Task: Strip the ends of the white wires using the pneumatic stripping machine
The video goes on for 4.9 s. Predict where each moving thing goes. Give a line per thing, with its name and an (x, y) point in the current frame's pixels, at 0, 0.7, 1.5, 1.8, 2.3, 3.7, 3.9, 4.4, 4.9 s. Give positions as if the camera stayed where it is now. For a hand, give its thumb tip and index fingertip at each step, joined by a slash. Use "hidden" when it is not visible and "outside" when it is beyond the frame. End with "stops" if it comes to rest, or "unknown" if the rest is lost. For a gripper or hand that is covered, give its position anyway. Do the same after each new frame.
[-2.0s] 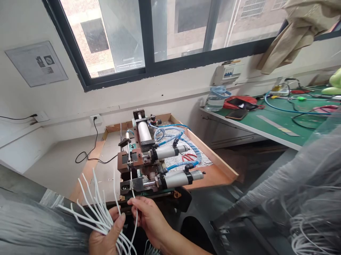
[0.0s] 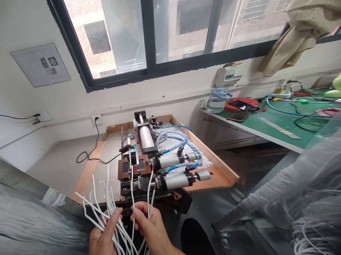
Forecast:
bundle of white wires: (113, 221) (113, 220) (118, 224) (119, 222) (120, 219) (126, 219) (126, 219) (127, 224) (127, 225)
left hand: (120, 210)/(119, 209) (115, 215)/(115, 210) (119, 207)/(120, 209) (119, 203)/(118, 202) (120, 201)/(119, 201) (117, 203)/(118, 202) (117, 202)/(117, 204) (126, 215)/(120, 215) (114, 212)/(114, 208)
right hand: (134, 209)/(132, 213) (140, 210)/(138, 215) (131, 214)/(130, 220) (136, 201)/(135, 210) (131, 206)/(130, 212) (136, 203)/(135, 213) (137, 201)/(138, 213) (130, 203)/(128, 208) (134, 199)/(132, 206)

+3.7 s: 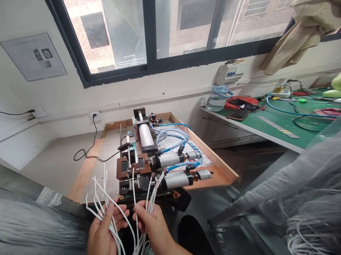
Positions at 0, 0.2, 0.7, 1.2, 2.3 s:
bundle of white wires: (125, 220) (125, 220) (126, 224) (126, 226) (131, 230)
left hand: (116, 203)/(116, 202) (116, 203)/(116, 204) (125, 215)/(119, 214) (112, 213)/(113, 208) (128, 225)/(128, 220)
right hand: (135, 203)/(134, 213) (137, 201)/(138, 213) (130, 203)/(127, 208) (133, 199)/(131, 206) (136, 194)/(138, 200)

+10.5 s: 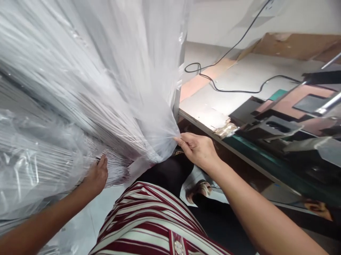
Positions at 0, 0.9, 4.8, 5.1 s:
thick bundle of white wires: hidden (115, 132) hidden (198, 173)
translucent plastic cover sheet: (101, 89) (94, 84) hidden (139, 61)
left hand: (114, 172)/(115, 164) (136, 136)/(134, 127) unknown
right hand: (177, 139)/(180, 145) (174, 163)/(170, 161) unknown

